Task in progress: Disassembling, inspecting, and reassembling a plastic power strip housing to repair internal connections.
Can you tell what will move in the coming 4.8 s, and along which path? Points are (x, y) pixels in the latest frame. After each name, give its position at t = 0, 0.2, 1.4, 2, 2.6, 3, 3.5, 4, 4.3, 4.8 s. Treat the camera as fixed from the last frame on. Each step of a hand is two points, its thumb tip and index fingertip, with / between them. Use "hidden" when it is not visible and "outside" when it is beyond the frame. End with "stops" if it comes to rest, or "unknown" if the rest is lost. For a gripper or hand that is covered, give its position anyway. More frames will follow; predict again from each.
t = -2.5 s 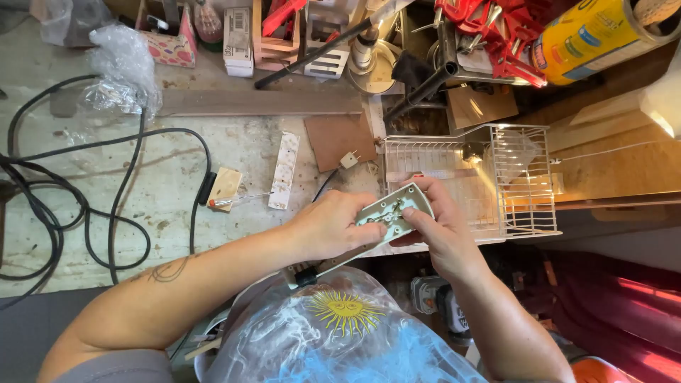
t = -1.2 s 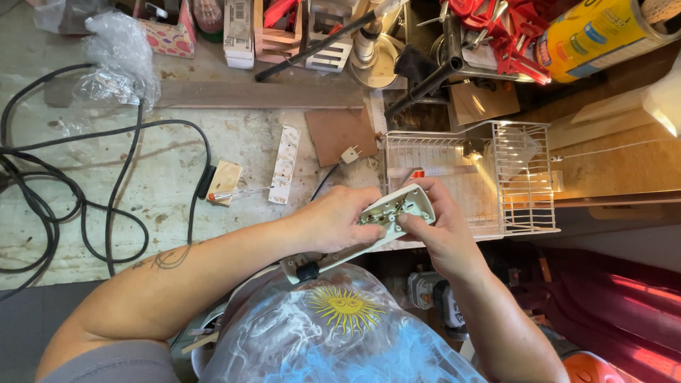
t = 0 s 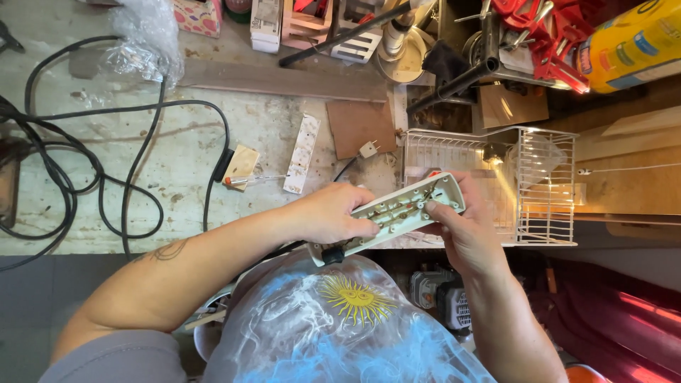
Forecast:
open white power strip housing: (389, 218) (390, 218) (397, 212) (400, 205) (388, 214) (388, 221) (385, 232) stops
left hand: (378, 229)/(369, 226) (378, 228)/(373, 222) (362, 231)/(366, 209) (372, 228)/(372, 212) (354, 234)/(361, 220) (352, 240)/(361, 228) (359, 244)/(369, 234) (361, 247)/(369, 229) (361, 246)/(370, 228) (356, 247)/(367, 222)
right hand: (423, 203)/(435, 178) (416, 209)/(435, 180) (414, 203)/(445, 176) (391, 203)/(406, 182) (421, 214)/(452, 193) (415, 227)/(432, 194) (431, 210)/(431, 211) (409, 240)/(418, 227) (406, 243)/(413, 228) (406, 242)/(411, 225)

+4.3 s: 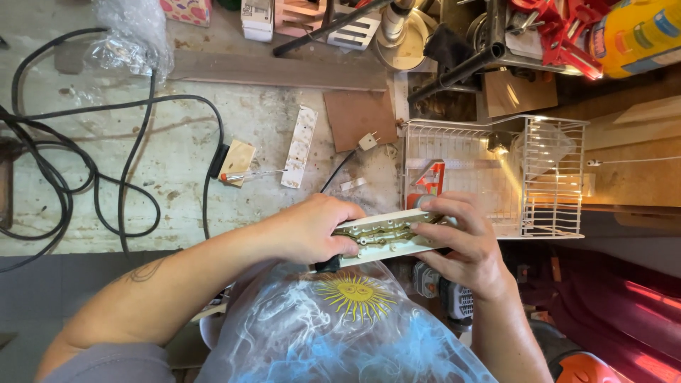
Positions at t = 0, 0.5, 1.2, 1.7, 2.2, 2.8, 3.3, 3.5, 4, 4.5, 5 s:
left hand: (358, 247)/(368, 227) (353, 249)/(365, 222) (350, 225)/(361, 214) (344, 201)/(362, 209) (340, 187)/(361, 212) (338, 197)/(362, 214) (332, 211)/(358, 215) (339, 212)/(358, 208) (333, 213)/(358, 208) (332, 214)/(357, 210) (330, 219)/(356, 213)

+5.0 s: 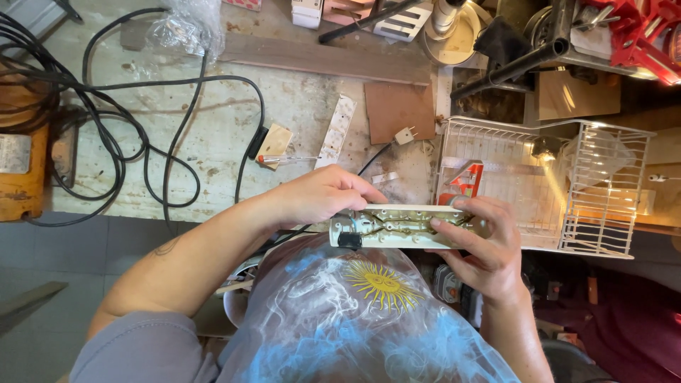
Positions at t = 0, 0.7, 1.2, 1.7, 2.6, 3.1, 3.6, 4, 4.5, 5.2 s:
left hand: (364, 207)/(390, 204) (381, 232)/(388, 220) (388, 231)/(382, 227) (393, 230)/(382, 226) (400, 215)/(387, 231) (398, 210)/(373, 232) (397, 201)/(372, 224) (396, 193)/(372, 220) (395, 222)/(389, 220) (381, 219)/(383, 214)
right hand: (431, 241)/(434, 223) (426, 250)/(428, 233) (430, 253)/(431, 237) (430, 251)/(437, 237) (431, 250)/(441, 236) (431, 248)/(440, 235) (431, 248)/(440, 235) (432, 245)/(441, 231) (423, 245)/(452, 224) (470, 237)/(482, 194)

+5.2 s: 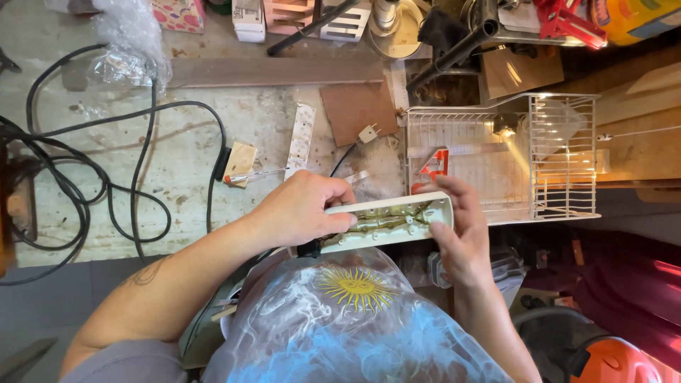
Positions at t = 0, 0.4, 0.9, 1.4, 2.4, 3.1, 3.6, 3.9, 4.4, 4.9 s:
right hand: (434, 223)/(442, 180) (422, 210)/(416, 205) (422, 209)/(416, 204) (418, 215)/(417, 207) (424, 222)/(416, 207) (403, 241)/(426, 205) (406, 244)/(420, 217) (408, 241)/(420, 216) (407, 245)/(419, 221) (392, 245)/(397, 229)

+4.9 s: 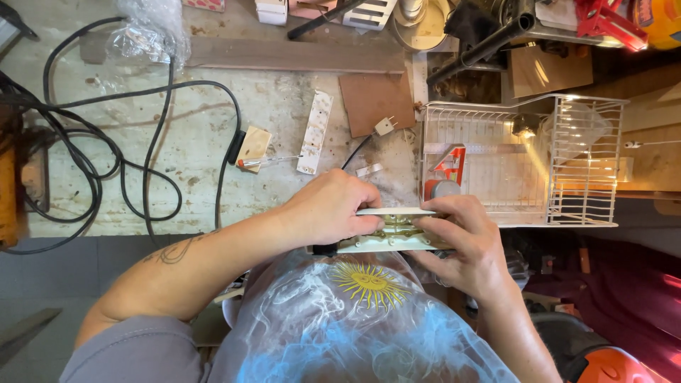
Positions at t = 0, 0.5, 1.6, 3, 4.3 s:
open white power strip housing: (385, 230) (385, 232) (382, 225) (381, 215) (385, 217)
left hand: (374, 220)/(372, 218) (372, 224)/(371, 219) (372, 216)/(369, 212) (377, 226)/(379, 188) (376, 233)/(385, 196)
right hand: (409, 239)/(417, 224) (408, 249)/(416, 227) (415, 215)/(409, 217) (396, 215)/(398, 216) (402, 203)/(400, 208)

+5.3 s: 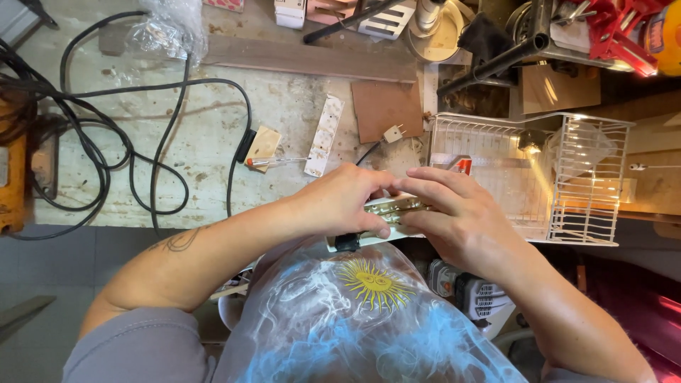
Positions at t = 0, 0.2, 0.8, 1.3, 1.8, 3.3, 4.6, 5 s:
open white power strip housing: (394, 219) (395, 219) (399, 220) (399, 228) (400, 232) (404, 236) (405, 235) (395, 235)
left hand: (389, 234)/(396, 199) (391, 236)/(398, 201) (391, 235)/(400, 200) (392, 246)/(403, 206) (399, 250)/(411, 211) (396, 246)/(409, 217) (373, 270)/(385, 198) (356, 259)/(367, 210)
right hand: (406, 212)/(406, 219) (406, 212)/(408, 216) (417, 218)/(415, 218) (414, 228)/(416, 229) (417, 227)/(415, 231) (406, 239)/(410, 235) (420, 260)/(439, 216) (406, 260)/(433, 228)

